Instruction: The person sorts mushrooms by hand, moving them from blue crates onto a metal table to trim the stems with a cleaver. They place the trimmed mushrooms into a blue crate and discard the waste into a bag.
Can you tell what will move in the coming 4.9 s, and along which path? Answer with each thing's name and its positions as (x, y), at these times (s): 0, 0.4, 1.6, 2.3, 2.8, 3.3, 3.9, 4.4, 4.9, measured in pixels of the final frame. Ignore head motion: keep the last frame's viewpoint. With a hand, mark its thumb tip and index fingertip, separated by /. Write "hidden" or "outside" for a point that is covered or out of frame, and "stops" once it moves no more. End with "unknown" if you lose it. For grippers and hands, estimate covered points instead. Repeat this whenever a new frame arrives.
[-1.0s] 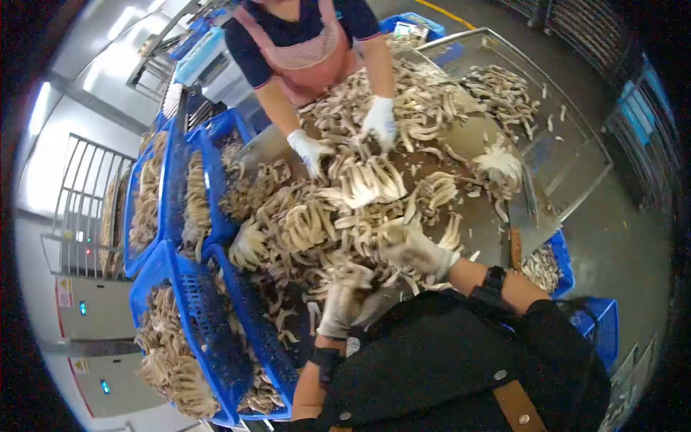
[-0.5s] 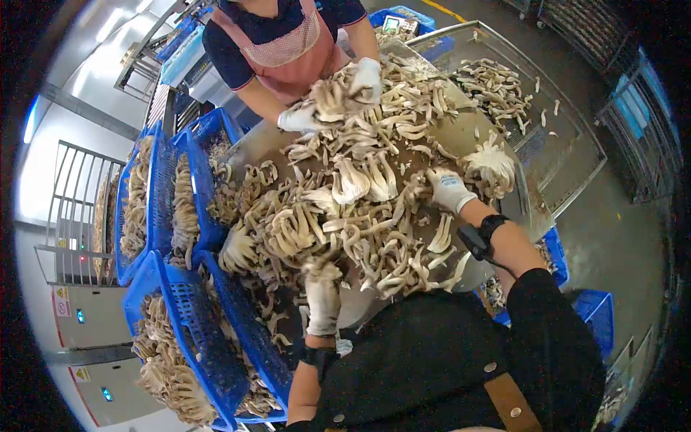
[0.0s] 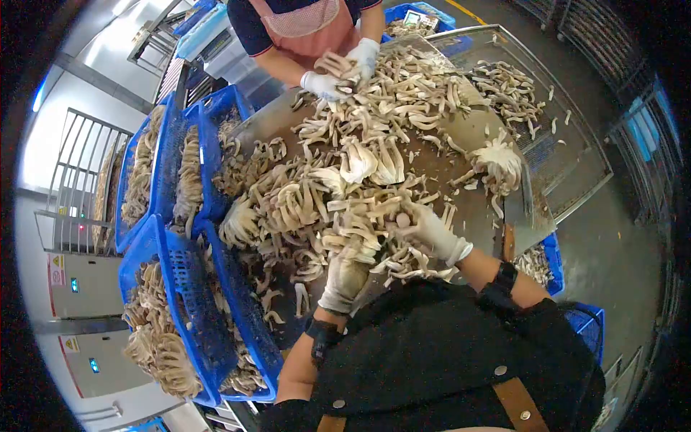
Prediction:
handful of beige mushrooms: (358, 230) (346, 245) (351, 251) (362, 238) hidden hidden hidden hidden hidden
large fan-shaped mushroom cluster: (498, 164) (498, 164) (498, 164) (498, 164) (490, 162) (423, 198) (357, 236) (395, 269) (349, 286)
left hand: (357, 241)/(366, 230) (358, 258)/(359, 246) (355, 266)/(353, 262) (350, 247)/(358, 238) (329, 242)/(328, 231) (383, 216)/(420, 204) (301, 270)/(331, 210) (353, 288)/(362, 267) (353, 306)/(352, 291)
right hand: (390, 230)/(392, 216) (362, 249)/(360, 223) (368, 263)/(354, 250) (361, 251)/(351, 234) (489, 154)/(496, 136) (438, 223)/(437, 186) (522, 290)/(529, 272) (421, 294)/(412, 238) (398, 250)/(384, 237)

